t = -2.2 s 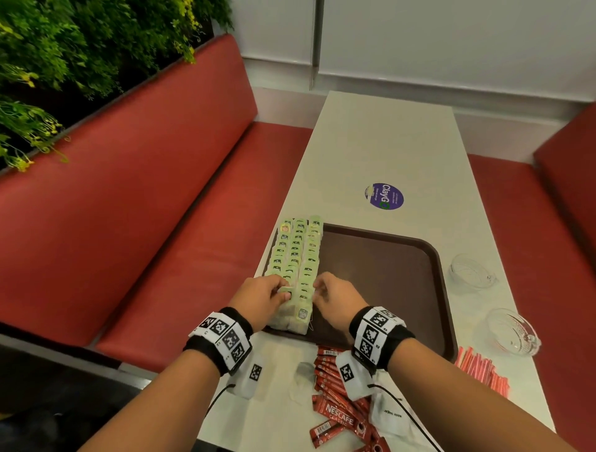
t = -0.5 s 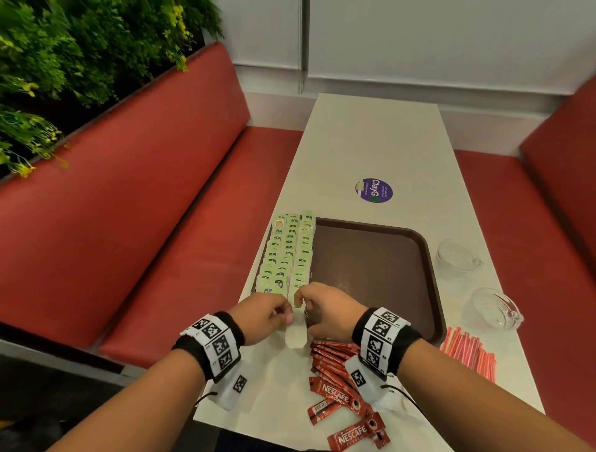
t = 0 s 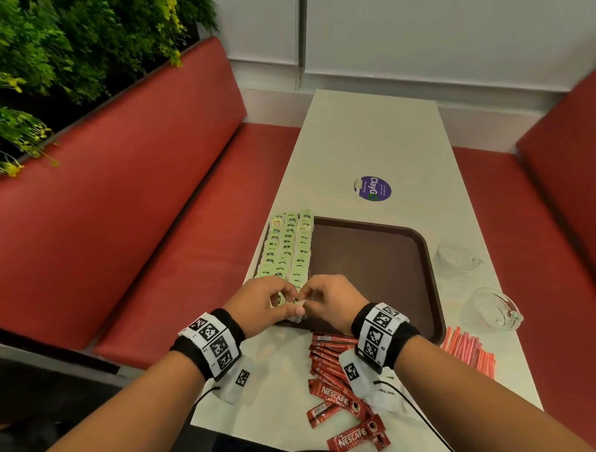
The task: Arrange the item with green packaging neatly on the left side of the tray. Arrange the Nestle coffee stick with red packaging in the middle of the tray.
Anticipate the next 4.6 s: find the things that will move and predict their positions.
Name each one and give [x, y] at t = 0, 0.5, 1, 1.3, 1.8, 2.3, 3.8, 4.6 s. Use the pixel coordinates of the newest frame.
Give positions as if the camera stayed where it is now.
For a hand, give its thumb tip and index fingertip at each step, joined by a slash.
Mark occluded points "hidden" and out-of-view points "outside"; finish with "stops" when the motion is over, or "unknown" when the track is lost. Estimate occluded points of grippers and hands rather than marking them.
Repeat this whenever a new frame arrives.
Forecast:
left hand: [303, 310]/[297, 300] [288, 287]/[295, 286] [300, 315]/[295, 300] [303, 315]/[295, 304] [336, 360]/[334, 335] [335, 340]/[331, 337] [326, 346]/[326, 338] [335, 316]/[332, 314]
right hand: [304, 302]/[301, 301] [326, 307]/[311, 309] [313, 308]/[305, 307] [314, 310]/[305, 308] [343, 338]/[340, 331] [346, 349]/[344, 343] [365, 323]/[349, 318] [342, 320]/[351, 320]

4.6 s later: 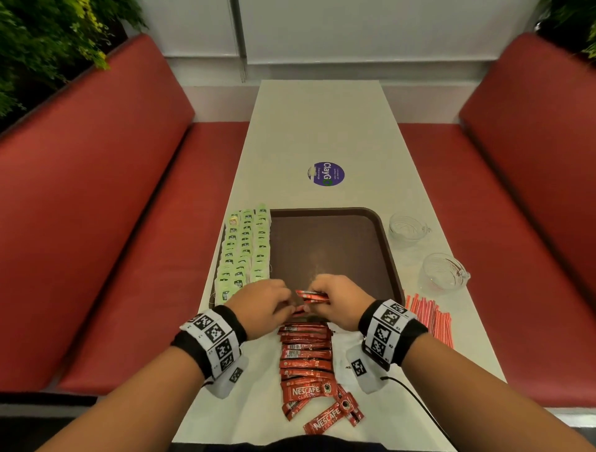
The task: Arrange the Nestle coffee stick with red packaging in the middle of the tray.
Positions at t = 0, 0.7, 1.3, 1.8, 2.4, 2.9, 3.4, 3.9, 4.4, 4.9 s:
red Nescafe coffee stick: [300, 308] [297, 249] [296, 217] stops
red Nescafe coffee stick: [314, 298] [315, 246] [327, 228] [318, 234] [318, 235] [295, 221] [295, 227] [293, 225] stops
red Nescafe coffee stick: [312, 294] [313, 239] [329, 225] [325, 229] [323, 221] [328, 218] [324, 221] [321, 231] [289, 221] [293, 231]
left hand: [295, 306]/[293, 304] [295, 246]/[294, 254] [285, 215]/[284, 215] [284, 221]/[285, 220] [312, 233]/[311, 233] [288, 217]/[287, 217] [288, 224]/[286, 222] [320, 214]/[315, 219] [285, 212]/[282, 212] [286, 230]/[282, 228]
right hand: [303, 308]/[310, 306] [308, 248]/[312, 249] [326, 233]/[328, 229] [318, 236]/[318, 236] [306, 235]/[317, 232] [321, 219]/[324, 218] [327, 228]/[327, 226] [320, 231]/[318, 232] [312, 250]/[316, 234] [306, 331]/[307, 319]

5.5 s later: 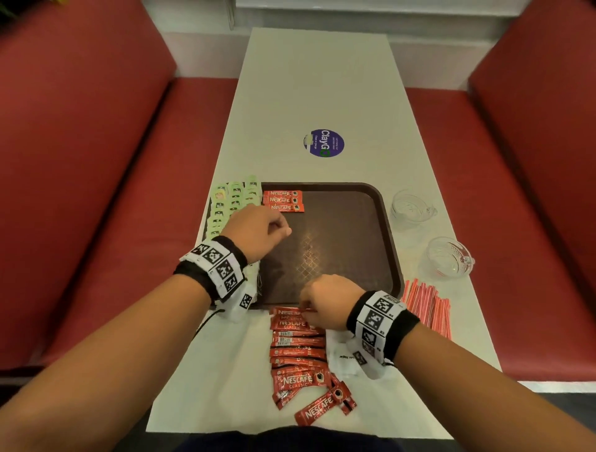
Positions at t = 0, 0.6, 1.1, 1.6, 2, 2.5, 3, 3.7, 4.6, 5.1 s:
red Nescafe coffee stick: hidden [305, 316] [303, 304] [298, 270] [288, 218] [292, 216] [288, 212] stops
red Nescafe coffee stick: [290, 310] [327, 292] [323, 290] [322, 264] [330, 245] [326, 249] [323, 240] [290, 235] [294, 218] [285, 218]
left hand: [289, 228]/[285, 233] [298, 320]/[298, 312] [295, 309]/[286, 314] [287, 268]/[289, 268] [276, 214]/[276, 216] [287, 217]/[285, 216] [307, 198]/[302, 201] [279, 235]/[278, 230] [290, 218]/[289, 218] [293, 338]/[290, 324]
right hand: [304, 313]/[304, 312] [323, 297]/[331, 300] [308, 298]/[317, 306] [309, 267]/[311, 270] [329, 252]/[333, 252] [328, 256]/[332, 258] [324, 243]/[322, 243] [306, 298]/[305, 292] [307, 323]/[309, 315] [305, 337]/[305, 323]

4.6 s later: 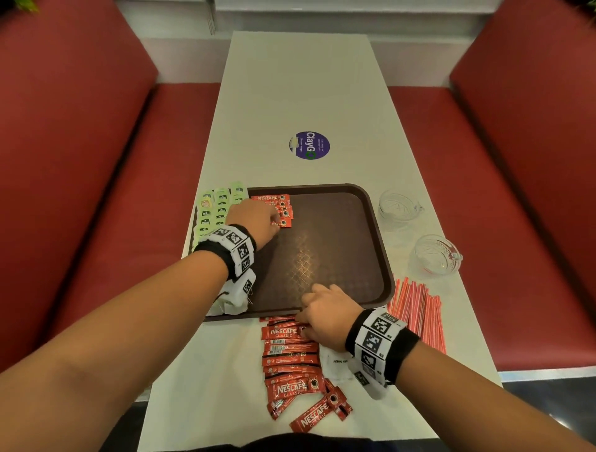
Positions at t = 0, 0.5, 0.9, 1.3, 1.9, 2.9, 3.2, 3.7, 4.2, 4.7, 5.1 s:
red Nescafe coffee stick: hidden hidden hidden hidden [278, 327] [271, 239] [275, 232] [278, 227] stops
red Nescafe coffee stick: hidden hidden hidden hidden [292, 308] [305, 251] [306, 247] [307, 239] [302, 243] [278, 239] [280, 237]
red Nescafe coffee stick: hidden hidden hidden [286, 323] [290, 307] [308, 250] [311, 243] [313, 235] [316, 237] [320, 235] [313, 236]
left hand: [278, 223]/[277, 223] [286, 345]/[282, 330] [276, 337]/[276, 331] [277, 334]/[270, 324] [270, 326]/[268, 322] [260, 237]/[259, 238] [269, 229]/[264, 228] [273, 225]/[271, 218] [303, 227]/[297, 234] [268, 237]/[268, 235] [273, 237]/[271, 232]
right hand: [299, 329]/[301, 321] [298, 344]/[298, 329] [295, 335]/[292, 326] [298, 323]/[301, 318] [290, 329]/[294, 322] [307, 256]/[307, 258] [306, 251]/[308, 249] [312, 240]/[312, 251] [311, 244]/[303, 235] [313, 238]/[309, 239] [317, 242]/[319, 245]

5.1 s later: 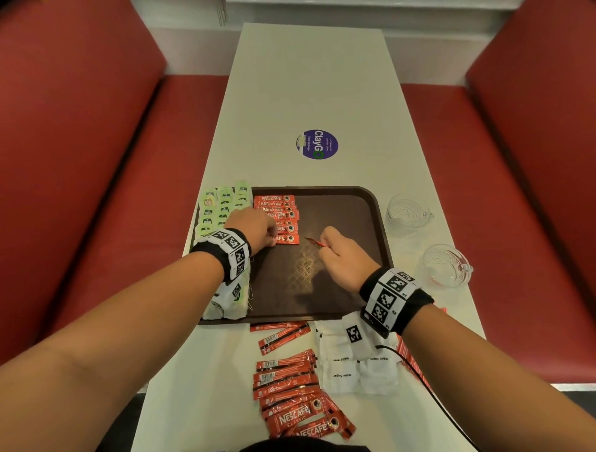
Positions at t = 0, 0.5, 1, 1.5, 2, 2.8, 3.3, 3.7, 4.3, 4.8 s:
red Nescafe coffee stick: [318, 242] [309, 250] [282, 253] [284, 243] [278, 243] stops
red Nescafe coffee stick: [285, 339] [285, 339] [285, 339] [285, 339] [285, 339] [276, 345] [277, 329] [279, 308] [282, 264] [285, 255]
red Nescafe coffee stick: [276, 326] [276, 326] [276, 326] [276, 326] [276, 329] [276, 339] [295, 312] [303, 298] [311, 260] [315, 256]
left hand: [276, 239]/[274, 234] [305, 225]/[297, 237] [276, 249]/[271, 247] [278, 243]/[278, 241] [291, 266]/[289, 265] [261, 337]/[255, 331] [261, 327]/[257, 323] [269, 304]/[272, 301] [276, 258]/[277, 255] [280, 259]/[280, 255]
right hand: [321, 248]/[323, 251] [310, 252]/[310, 253] [307, 284]/[301, 275] [293, 321]/[279, 313] [295, 333]/[293, 328] [298, 345]/[298, 342] [313, 319]/[299, 306] [297, 305]/[299, 310] [312, 258]/[311, 270] [316, 257]/[312, 257]

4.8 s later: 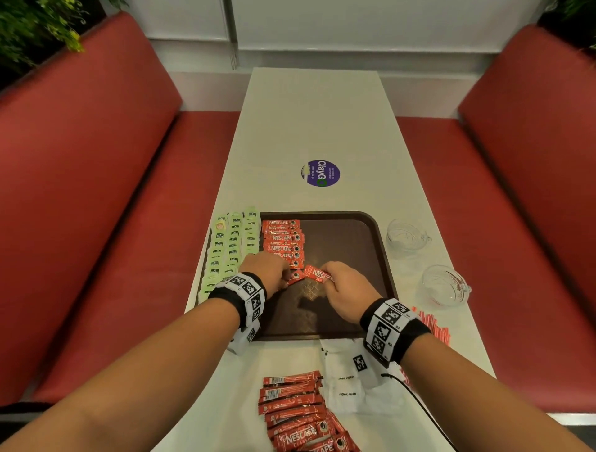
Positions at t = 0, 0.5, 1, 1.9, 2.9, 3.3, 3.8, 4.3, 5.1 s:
red Nescafe coffee stick: [319, 275] [318, 278] [293, 288] [286, 283] stops
red Nescafe coffee stick: hidden hidden hidden hidden hidden hidden [278, 350] [286, 323] [287, 295]
red Nescafe coffee stick: hidden hidden hidden hidden [285, 352] [283, 349] [301, 329] [301, 309] [316, 294]
left hand: [286, 280]/[287, 276] [298, 253]/[295, 260] [286, 282]/[282, 280] [303, 300]/[297, 297] [270, 404]/[270, 375] [268, 380]/[271, 363] [268, 367]/[270, 357] [281, 325]/[284, 319] [278, 289]/[275, 283]
right hand: [321, 276]/[317, 277] [325, 280]/[317, 278] [316, 293]/[315, 272] [302, 402]/[306, 374] [302, 402]/[294, 380] [300, 382]/[296, 373] [315, 342]/[309, 337] [294, 320]/[301, 326] [324, 292]/[323, 310]

